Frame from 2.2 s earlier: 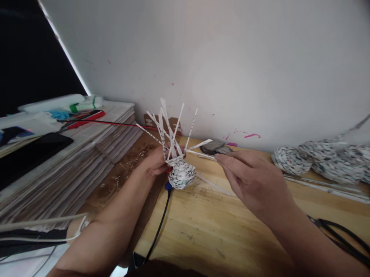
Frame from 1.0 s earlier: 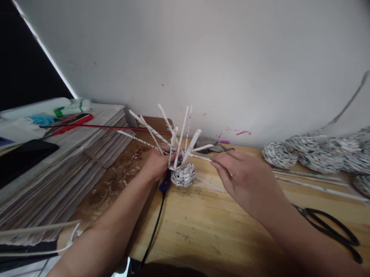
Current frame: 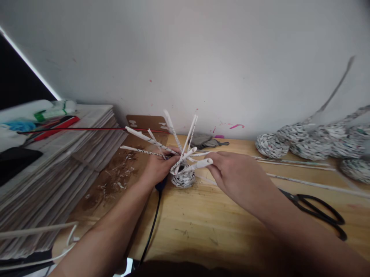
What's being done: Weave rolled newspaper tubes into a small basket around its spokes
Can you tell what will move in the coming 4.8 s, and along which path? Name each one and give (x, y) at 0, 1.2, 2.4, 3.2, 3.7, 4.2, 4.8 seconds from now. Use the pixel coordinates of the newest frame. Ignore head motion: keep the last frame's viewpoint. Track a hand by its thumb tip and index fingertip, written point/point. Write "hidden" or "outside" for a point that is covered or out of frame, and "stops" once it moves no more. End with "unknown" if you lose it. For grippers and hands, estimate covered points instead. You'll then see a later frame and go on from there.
woven newspaper basket with spokes: (183, 175) (183, 176) (183, 175) (166, 158) (157, 153) (153, 152) (146, 154)
blue hot glue gun: (161, 184) (161, 184) (161, 184) (161, 184) (158, 173) (161, 170) (178, 154)
long rolled newspaper tube: (277, 177) (284, 184) (283, 184) (272, 177) (278, 175) stops
left hand: (182, 156)/(183, 154) (184, 158)/(186, 157) (183, 157)/(184, 155) (157, 134)/(157, 138) (145, 133)/(147, 133) (136, 128)/(140, 130) (133, 131)/(133, 133)
right hand: (210, 163)/(209, 165) (212, 167)/(203, 169) (207, 165)/(202, 169) (202, 163)/(202, 167) (152, 176)/(169, 179) (163, 174)/(164, 179) (174, 169)/(182, 164)

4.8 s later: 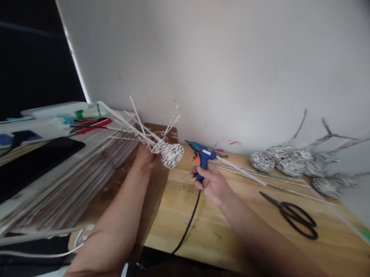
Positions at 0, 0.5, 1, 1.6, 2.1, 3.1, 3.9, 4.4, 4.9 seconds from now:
woven newspaper basket with spokes: (171, 155) (181, 162) (185, 168) (189, 175) stops
blue hot glue gun: (203, 155) (236, 158) (249, 155) (232, 162) (231, 159) (233, 159) (232, 159) (232, 160) (233, 162)
left hand: (165, 136)/(163, 138) (178, 145)/(175, 145) unknown
right hand: (196, 166)/(198, 166) (225, 169)/(216, 164) (236, 168)/(230, 164) (226, 176)/(220, 183) (228, 169)/(217, 173) (231, 167)/(221, 167) (232, 169)/(222, 176) (231, 169)/(221, 177) (233, 170)/(224, 179)

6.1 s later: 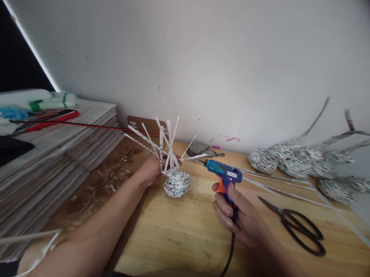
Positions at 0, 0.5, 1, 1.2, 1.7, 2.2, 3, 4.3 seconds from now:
blue hot glue gun: (227, 175) (227, 174) (228, 175) (228, 175) (226, 178) (224, 181) (222, 184) (212, 196)
left hand: (177, 160)/(176, 160) (177, 161)/(177, 159) (177, 160)/(177, 159) (177, 161)/(177, 159) (181, 164)/(182, 162) (182, 164)/(183, 162) (183, 166)/(184, 165) (183, 168)/(181, 168)
right hand: (228, 183)/(215, 192) (229, 183)/(218, 194) (228, 182)/(219, 195) (228, 183)/(218, 195) (221, 188)/(211, 192) (217, 192)/(210, 194) (215, 194)/(209, 197) (212, 202)/(213, 199)

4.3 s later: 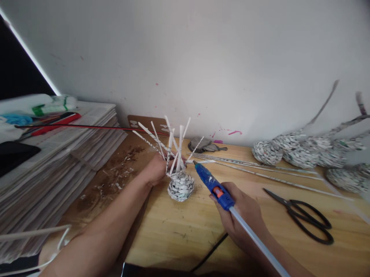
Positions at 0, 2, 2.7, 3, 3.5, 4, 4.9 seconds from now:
woven newspaper basket with spokes: (180, 185) hidden (172, 172) (172, 172) (174, 170) (177, 174) (179, 177)
blue hot glue gun: (215, 189) (161, 188) stops
long rolled newspaper tube: (272, 179) (272, 179) (272, 179) (271, 175) (277, 165) (278, 166) (279, 172)
right hand: (215, 196)/(217, 193) (185, 186)/(185, 192) (205, 159)/(204, 158) (204, 161)/(204, 162) (216, 145)/(213, 144) (208, 158)/(201, 157) (205, 160)/(203, 161)

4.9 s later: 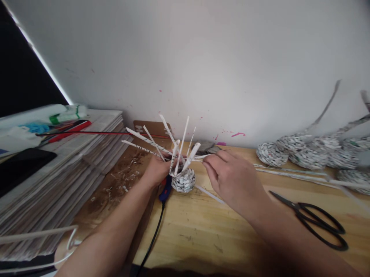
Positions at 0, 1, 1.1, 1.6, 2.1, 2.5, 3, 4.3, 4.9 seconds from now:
woven newspaper basket with spokes: (183, 179) (184, 180) (184, 180) (186, 182) (186, 182) (188, 182) (186, 182) (191, 182) (190, 178)
long rolled newspaper tube: (280, 173) (281, 174) (281, 173) (282, 172) (284, 173) (279, 171) (276, 175) (281, 176) (296, 201)
left hand: (184, 160)/(183, 157) (187, 162)/(185, 160) (187, 162)/(185, 160) (188, 161)/(186, 160) (187, 162)/(187, 160) (187, 161)/(187, 160) (188, 163)/(187, 162) (191, 164)/(190, 162) (189, 159)/(186, 155)
right hand: (208, 163)/(206, 163) (204, 165)/(202, 165) (203, 166)/(203, 167) (202, 165)/(200, 165) (201, 166)/(199, 167) (201, 166)/(199, 167) (200, 166)/(199, 164) (201, 166)/(200, 169) (207, 165)/(212, 170)

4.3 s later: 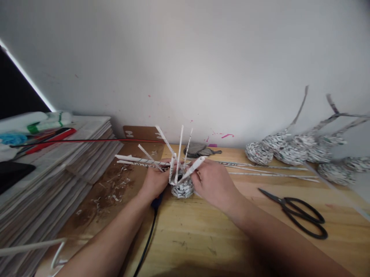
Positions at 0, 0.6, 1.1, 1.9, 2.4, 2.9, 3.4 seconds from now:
woven newspaper basket with spokes: (182, 185) (182, 182) (183, 185) (183, 190) (192, 187) (194, 194) (191, 193)
long rolled newspaper tube: (263, 175) (277, 196) (277, 200) (280, 197) (290, 201) (288, 198) (286, 199)
left hand: (182, 167)/(181, 165) (179, 162)/(177, 159) (183, 166)/(181, 165) (186, 170)/(186, 168) (191, 191)/(195, 172) (191, 182)/(195, 176) (191, 181)/(191, 166)
right hand: (191, 169)/(191, 171) (197, 167)/(202, 172) (192, 164)/(190, 169) (191, 185)/(188, 185) (199, 178)/(198, 180) (199, 184)/(195, 183) (197, 185)/(193, 185)

